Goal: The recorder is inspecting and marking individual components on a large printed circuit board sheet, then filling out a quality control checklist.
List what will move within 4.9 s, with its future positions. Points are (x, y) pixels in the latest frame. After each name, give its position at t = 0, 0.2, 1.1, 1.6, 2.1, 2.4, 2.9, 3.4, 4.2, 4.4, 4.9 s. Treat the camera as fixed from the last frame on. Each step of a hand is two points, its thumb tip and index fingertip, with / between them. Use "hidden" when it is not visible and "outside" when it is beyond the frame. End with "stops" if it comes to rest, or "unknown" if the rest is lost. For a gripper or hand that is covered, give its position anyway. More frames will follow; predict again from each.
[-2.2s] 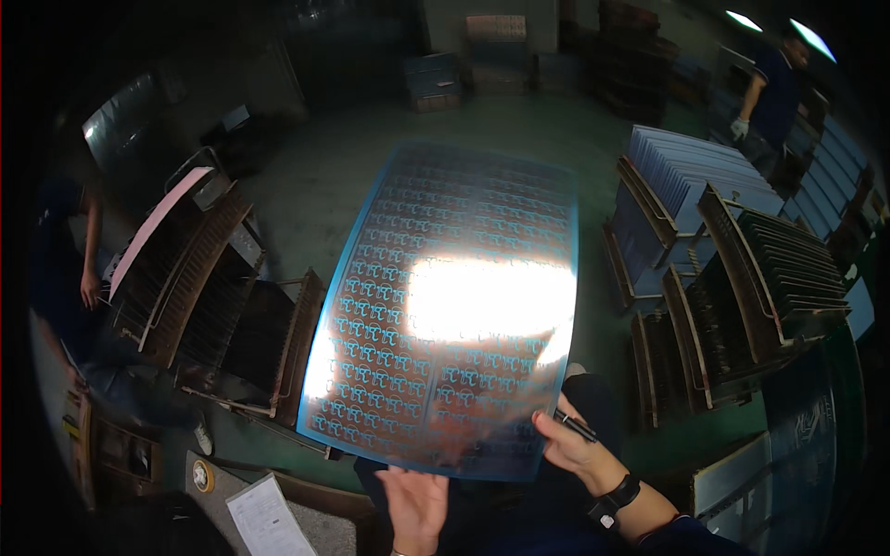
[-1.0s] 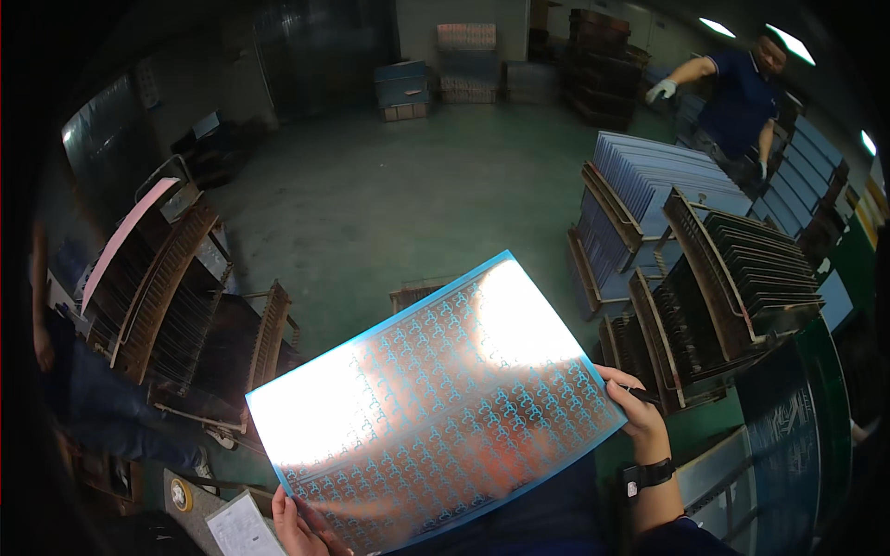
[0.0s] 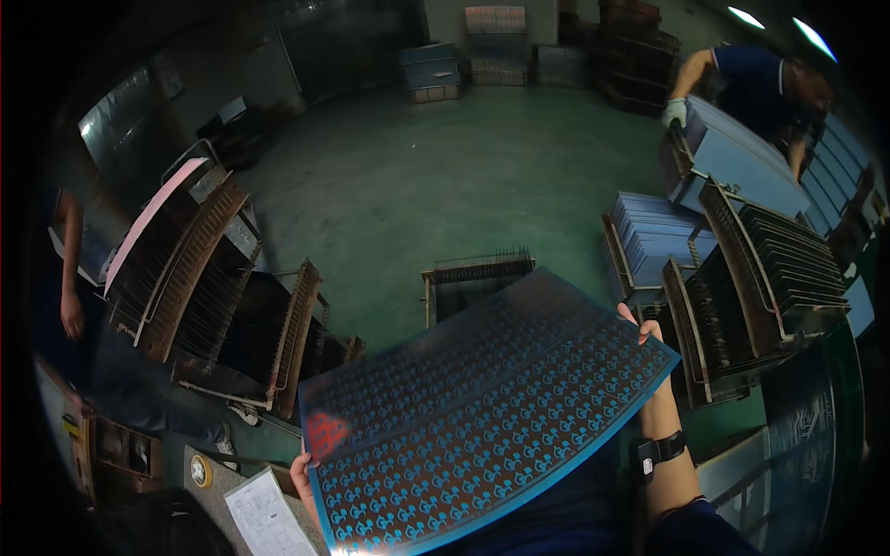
blue and copper circuit board sheet: (480, 414) (469, 405) (488, 377) (449, 294) (428, 324) (437, 320) (450, 343) hidden hidden hidden hidden
black marker pen: hidden hidden hidden (503, 389) (456, 386) (466, 359) (455, 369) (522, 360) (444, 461) (506, 442) (713, 506)
printed form in clear plastic sleeve: (267, 517) (267, 517) (267, 517) (267, 517) (267, 517) (267, 517) (267, 517) (270, 542) (302, 537) (288, 513) (291, 413)
left hand: (304, 491)/(297, 480) (327, 490)/(319, 478) (361, 468)/(353, 460) (397, 465)/(401, 455) (311, 486)/(311, 480) (276, 505)/(277, 498) (277, 552)/(265, 545) outside outside (325, 493)/(320, 480) (412, 462)/(419, 437)
right hand: (641, 339)/(640, 334) (648, 342)/(642, 328) (637, 352)/(598, 333) (476, 365)/(476, 353) (448, 367)/(452, 345) (462, 351)/(463, 320) (447, 381)/(442, 362) (513, 364)/(508, 351) (433, 459)/(408, 449) (504, 441)/(486, 417) (701, 521)/(704, 529)

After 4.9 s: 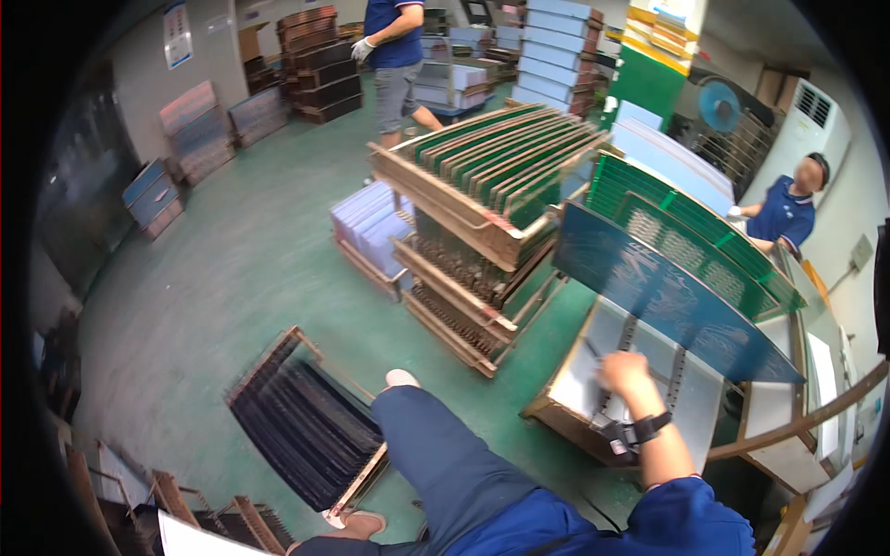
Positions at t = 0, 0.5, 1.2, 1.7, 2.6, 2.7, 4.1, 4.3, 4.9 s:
printed form in clear plastic sleeve: (197, 539) outside outside outside outside outside outside stops
left hand: (312, 528)/(302, 507) outside outside outside outside outside outside outside outside
right hand: (599, 373)/(613, 374) (516, 400)/(506, 396) outside outside outside outside outside outside outside

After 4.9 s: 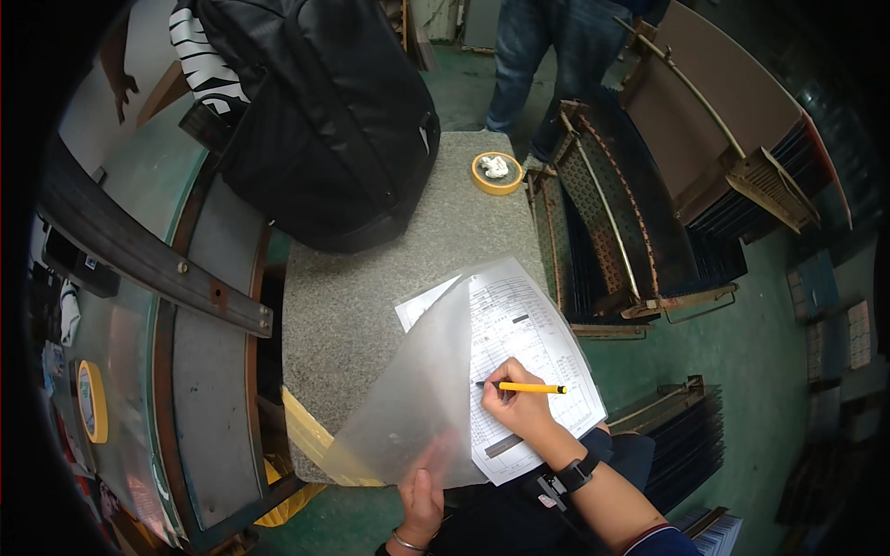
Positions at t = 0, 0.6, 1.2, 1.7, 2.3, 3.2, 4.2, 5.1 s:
printed form in clear plastic sleeve: (506, 367) (492, 351) (503, 387) stops
yellow pen: (523, 386) (518, 395) (535, 356) (514, 349) stops
left hand: (423, 470)/(435, 437) (504, 453)/(496, 409) (418, 475)/(440, 448) (416, 466)/(438, 445) (424, 468)/(442, 447) (433, 470)/(451, 451) (458, 482)/(469, 464) (428, 482)/(447, 475)
right hand: (485, 387)/(495, 383) (498, 375)/(490, 354) (492, 344)/(488, 342) (482, 346)/(488, 342) (478, 353)/(486, 348) (479, 352)/(488, 348) stops

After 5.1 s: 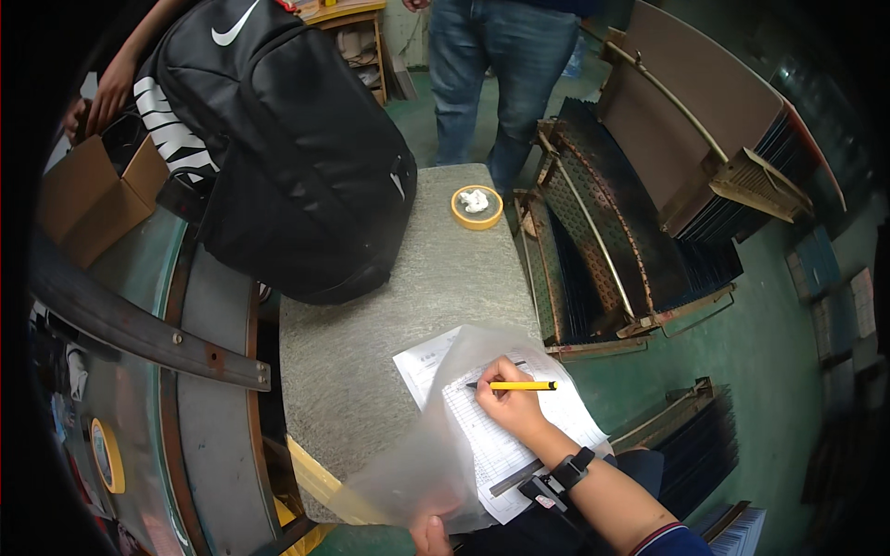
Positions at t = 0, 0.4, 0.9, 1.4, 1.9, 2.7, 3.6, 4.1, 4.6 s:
printed form in clear plastic sleeve: (498, 417) (494, 399) (494, 398) (496, 413) stops
left hand: (435, 515)/(453, 507) (481, 507)/(485, 498) (487, 505)/(482, 499) (463, 518)/(466, 510) (445, 517)/(455, 519) (439, 521)/(445, 532) (444, 513)/(455, 512) (446, 516)/(454, 519) (448, 518)/(455, 523)

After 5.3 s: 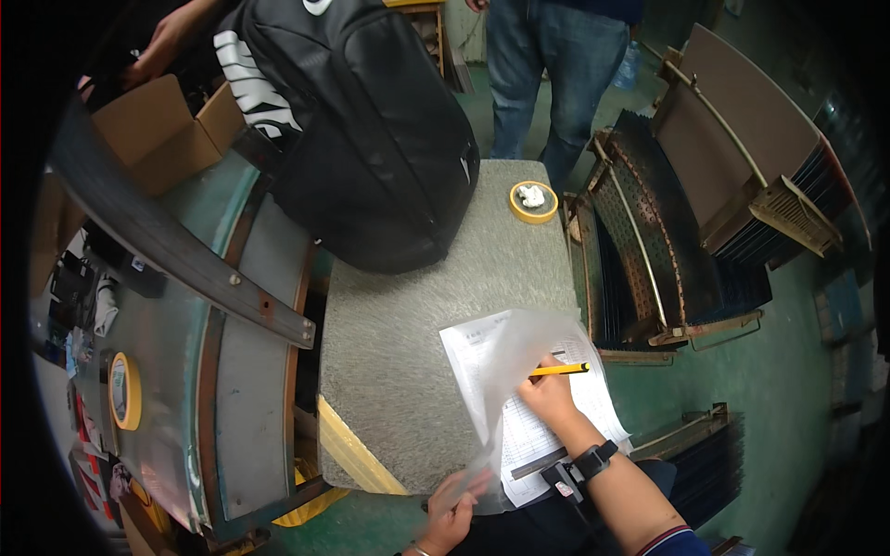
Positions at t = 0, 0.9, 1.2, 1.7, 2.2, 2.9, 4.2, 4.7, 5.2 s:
printed form in clear plastic sleeve: (531, 403) (524, 354) (537, 343) (538, 339) (505, 374) (588, 378) (406, 491) (413, 490) (427, 485)
yellow pen: (553, 370) (610, 384) (637, 369) hidden hidden (660, 440) (512, 487) outside (530, 504)
white checklist pad: hidden hidden hidden hidden hidden outside (504, 410) stops
right hand: (516, 374)/(525, 368) (591, 385)/(591, 374) (612, 369)/(606, 356) (582, 353)/(570, 334) (582, 397)/(576, 387) (637, 433)/(633, 415) (494, 486)/(485, 465) outside unknown

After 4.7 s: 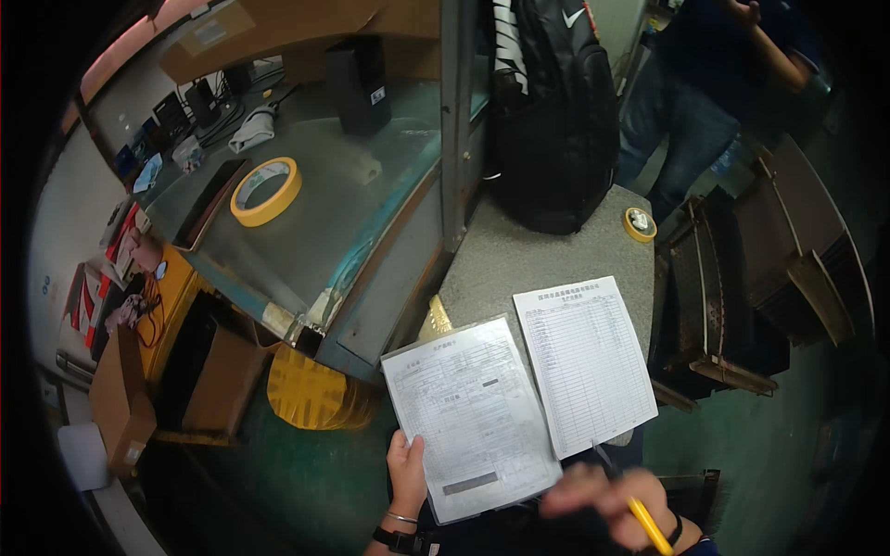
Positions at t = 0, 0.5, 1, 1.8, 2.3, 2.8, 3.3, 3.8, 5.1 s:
printed form in clear plastic sleeve: (469, 418) (487, 416) (477, 415) stops
yellow pen: (636, 503) (624, 415) (615, 374) (599, 378) (601, 376) (605, 378) (604, 375) (606, 375) (644, 359)
right hand: (623, 525)/(586, 504) outside (588, 369)/(587, 368) (569, 376)/(576, 376) (571, 374)/(578, 376) (576, 373)/(583, 374) (574, 372)/(582, 376) (576, 372)/(584, 376) (620, 354)/(626, 360)

